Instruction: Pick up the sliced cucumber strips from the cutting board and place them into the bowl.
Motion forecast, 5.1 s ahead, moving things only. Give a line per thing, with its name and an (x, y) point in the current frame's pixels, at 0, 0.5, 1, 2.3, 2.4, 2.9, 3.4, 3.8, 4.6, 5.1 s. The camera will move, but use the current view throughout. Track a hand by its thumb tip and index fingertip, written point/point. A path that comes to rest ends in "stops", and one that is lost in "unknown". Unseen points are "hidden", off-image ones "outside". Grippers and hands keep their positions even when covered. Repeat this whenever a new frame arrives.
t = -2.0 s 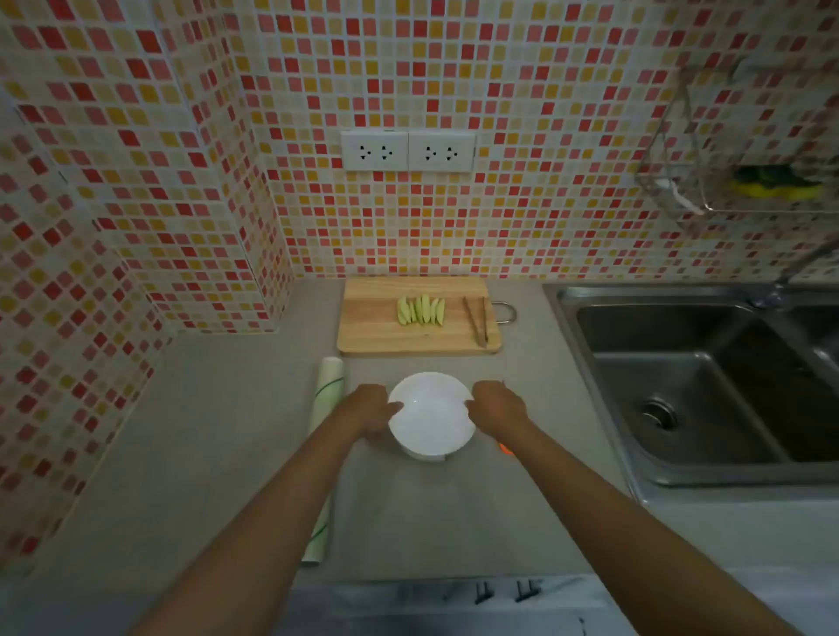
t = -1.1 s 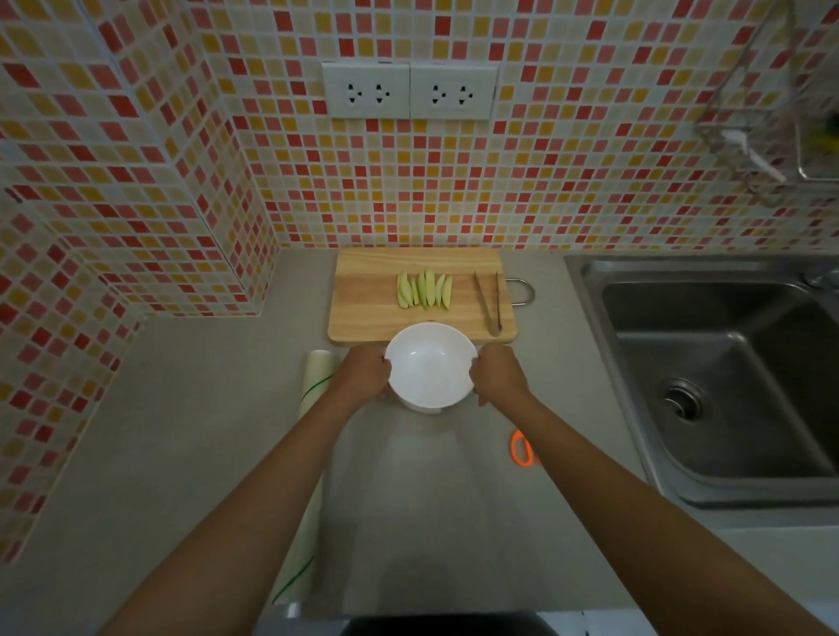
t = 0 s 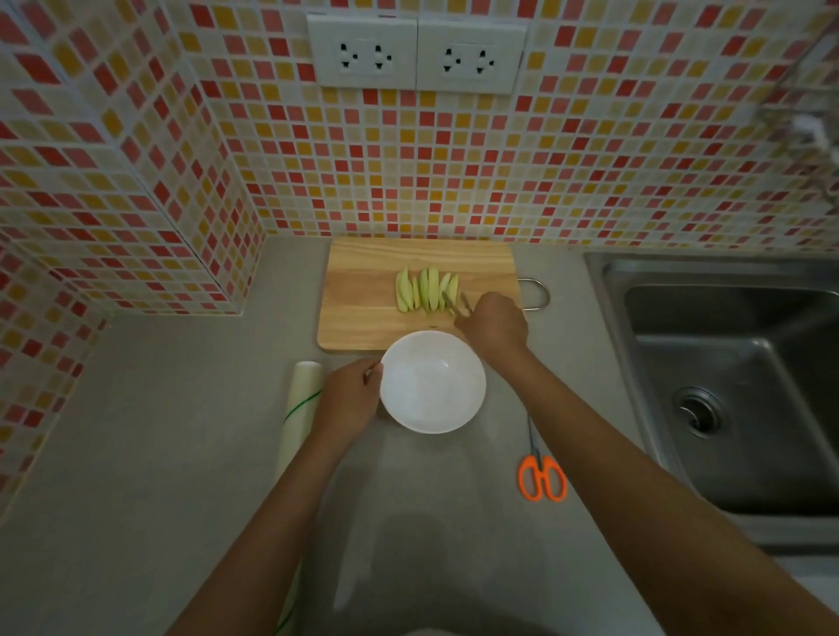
metal tongs: (460, 308) (465, 307) (452, 398) (450, 401) (449, 379) (448, 301) (458, 365) (455, 335) (460, 401) (429, 300)
cucumber strip: (452, 288) (456, 286) (430, 387) (420, 391) stops
cucumber strip: (443, 288) (443, 288) (443, 288) (435, 377) (438, 388) (438, 388) (438, 388) (438, 388) hidden hidden
cucumber strip: (434, 288) (434, 288) (434, 288) (434, 288) (434, 288) (436, 278) (435, 330) (436, 381) hidden hidden
cucumber strip: (425, 290) (425, 290) (425, 290) (425, 290) (425, 290) (425, 290) (425, 290) (425, 290) (432, 368) (437, 393)
right hand: (461, 318)/(476, 327) (470, 322)/(477, 329) (457, 414)/(472, 428) (457, 419)/(470, 425) (453, 394)/(471, 399) (449, 314)/(455, 316) (469, 389)/(477, 406) (455, 353)/(474, 369) (468, 420)/(480, 435) (434, 312)/(446, 316)

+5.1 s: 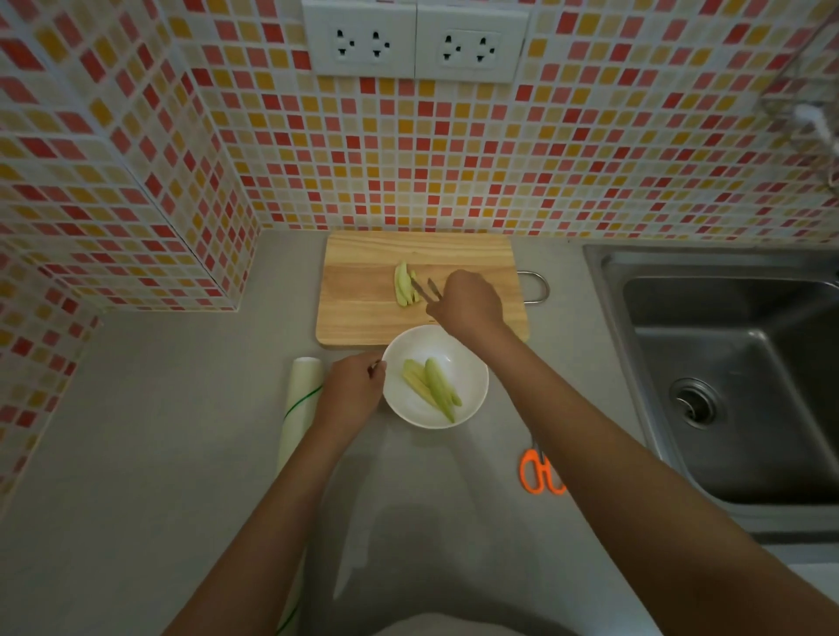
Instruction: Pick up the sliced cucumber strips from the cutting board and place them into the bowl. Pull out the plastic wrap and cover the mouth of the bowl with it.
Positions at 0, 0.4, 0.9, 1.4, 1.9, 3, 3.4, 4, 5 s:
metal tongs: (430, 294) (434, 295) (459, 407) (415, 298) (418, 297) (437, 320) (412, 290) (455, 408) (488, 280)
cucumber strip: (414, 286) (422, 281) (415, 381) (419, 405) (419, 405) hidden hidden hidden hidden
cucumber strip: (400, 287) (400, 287) (400, 287) (400, 287) (400, 287) (400, 287) (403, 278) (435, 382) (431, 399)
right hand: (435, 307)/(448, 310) (439, 307)/(452, 312) (462, 422)/(479, 429) (419, 309)/(430, 312) (425, 311)/(425, 311) (440, 338)/(463, 349) (421, 302)/(420, 301) (454, 422)/(470, 423) (475, 291)/(497, 300)

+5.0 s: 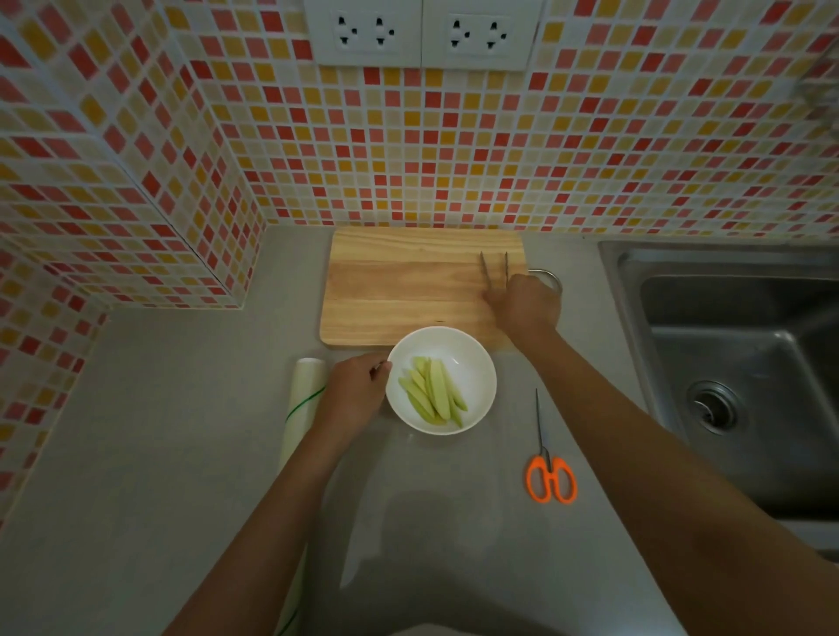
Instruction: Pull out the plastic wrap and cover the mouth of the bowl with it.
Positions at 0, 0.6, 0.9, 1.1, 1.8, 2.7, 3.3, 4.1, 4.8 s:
white bowl: (440, 380) (443, 393) (441, 441) (432, 464) (430, 478) (429, 533) stops
metal tongs: (497, 279) (499, 305) stops
roll of plastic wrap: (294, 477) (294, 477) (294, 477) (294, 477) (294, 477) (306, 472) (397, 469) (396, 476) (388, 451)
left hand: (385, 359)/(394, 362) (384, 387)/(387, 406) (378, 429)/(384, 451) (369, 448)/(378, 461) (370, 449)/(375, 460) (297, 446)/(296, 466) (393, 427)/(395, 426) (383, 432)/(395, 436) (368, 404)/(381, 410)
right hand: (483, 291)/(506, 300) (500, 386)/(501, 417) (499, 432)/(501, 461) (492, 452)/(490, 486) (485, 458)/(486, 487) (445, 453)/(452, 440) (424, 395)/(427, 431) (465, 418)/(455, 458) (442, 423)/(437, 456)

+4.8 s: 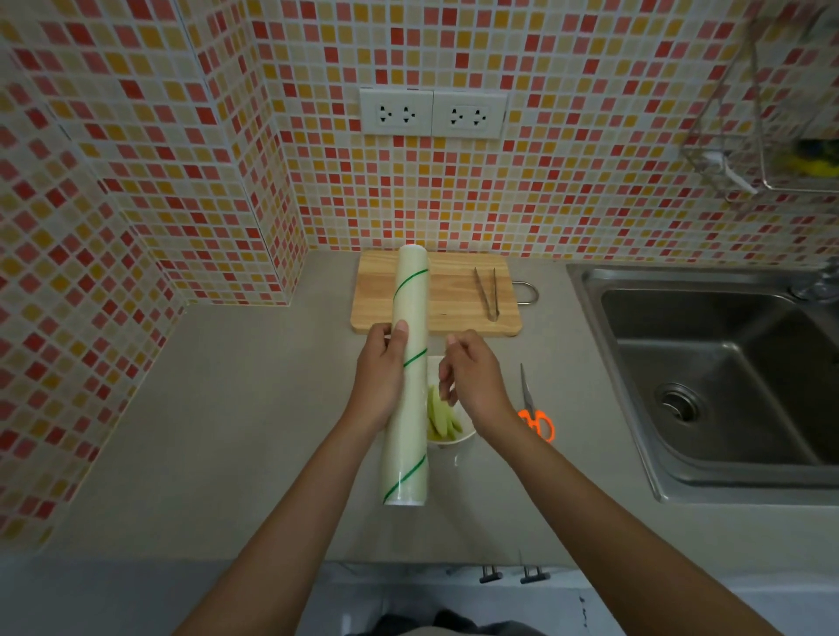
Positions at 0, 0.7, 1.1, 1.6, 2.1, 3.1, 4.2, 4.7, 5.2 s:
roll of plastic wrap: (409, 375) (402, 364) (399, 367) (408, 374) (411, 383) (411, 382) (410, 342) (424, 371) (427, 393)
left hand: (401, 319)/(407, 333) (391, 309)/(395, 322) (383, 313)/(393, 330) (392, 320)/(407, 344) (396, 327)/(416, 350) (399, 315)/(422, 346) (404, 286)/(413, 322) (414, 313)/(437, 341) (444, 345)/(443, 359)
right hand: (449, 337)/(446, 355) (414, 380)/(420, 397) (427, 385)/(422, 399) (430, 347)/(433, 368) (447, 325)/(444, 345) (458, 272)/(453, 295) (444, 336)/(430, 372) (454, 314)/(438, 347) (476, 334)/(462, 348)

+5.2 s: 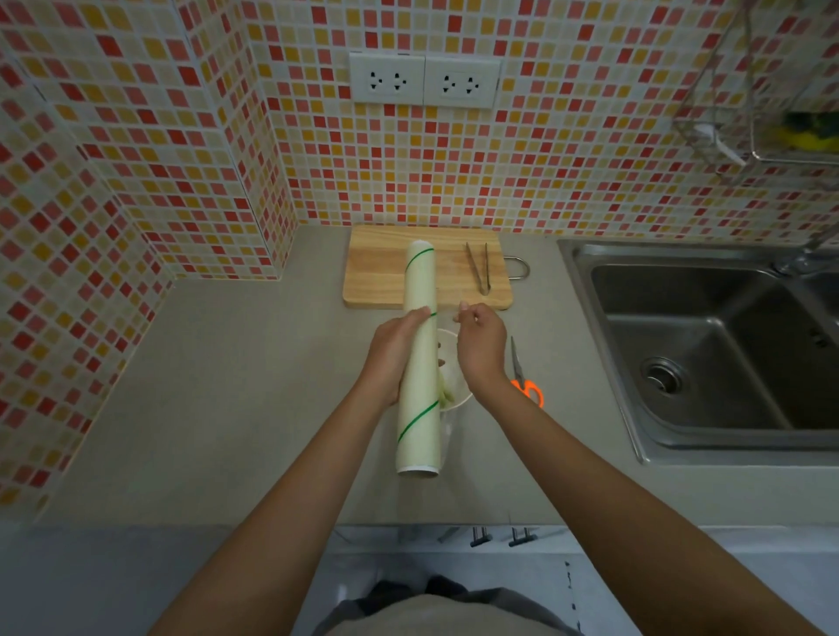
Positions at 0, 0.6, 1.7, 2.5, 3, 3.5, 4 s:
roll of plastic wrap: (419, 359) (412, 365) (388, 370) (369, 375) stops
left hand: (436, 313)/(435, 328) (431, 321)/(423, 339) (429, 341)/(399, 337) (386, 340)/(375, 339) stops
right hand: (467, 303)/(454, 318) (484, 308)/(469, 320) (505, 320)/(495, 324) (498, 331)/(490, 341) (487, 350)/(479, 353) (485, 320)/(471, 320) (471, 339)/(453, 335)

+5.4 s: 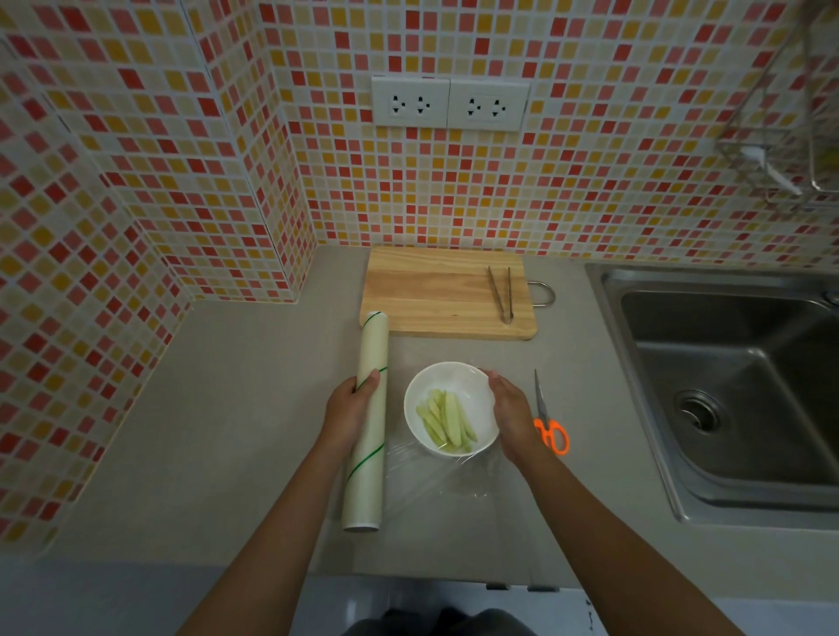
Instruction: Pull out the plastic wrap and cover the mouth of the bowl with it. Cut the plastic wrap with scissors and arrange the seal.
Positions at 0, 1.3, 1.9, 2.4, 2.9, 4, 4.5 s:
orange-handled scissors: (547, 424) (547, 424) (547, 424) (547, 424) (548, 426) (428, 581) (361, 588)
left hand: (378, 373)/(380, 393) (362, 374)/(371, 383) (362, 370)/(358, 369) (363, 368)/(358, 368) (363, 369)/(358, 370) (365, 368)/(363, 369) (366, 371)/(367, 374)
right hand: (491, 375)/(472, 370) (491, 374)/(472, 373) (514, 369)/(515, 388) (543, 429)/(557, 436) (545, 426)/(561, 436) (421, 551)/(423, 612) (366, 551)/(356, 617)

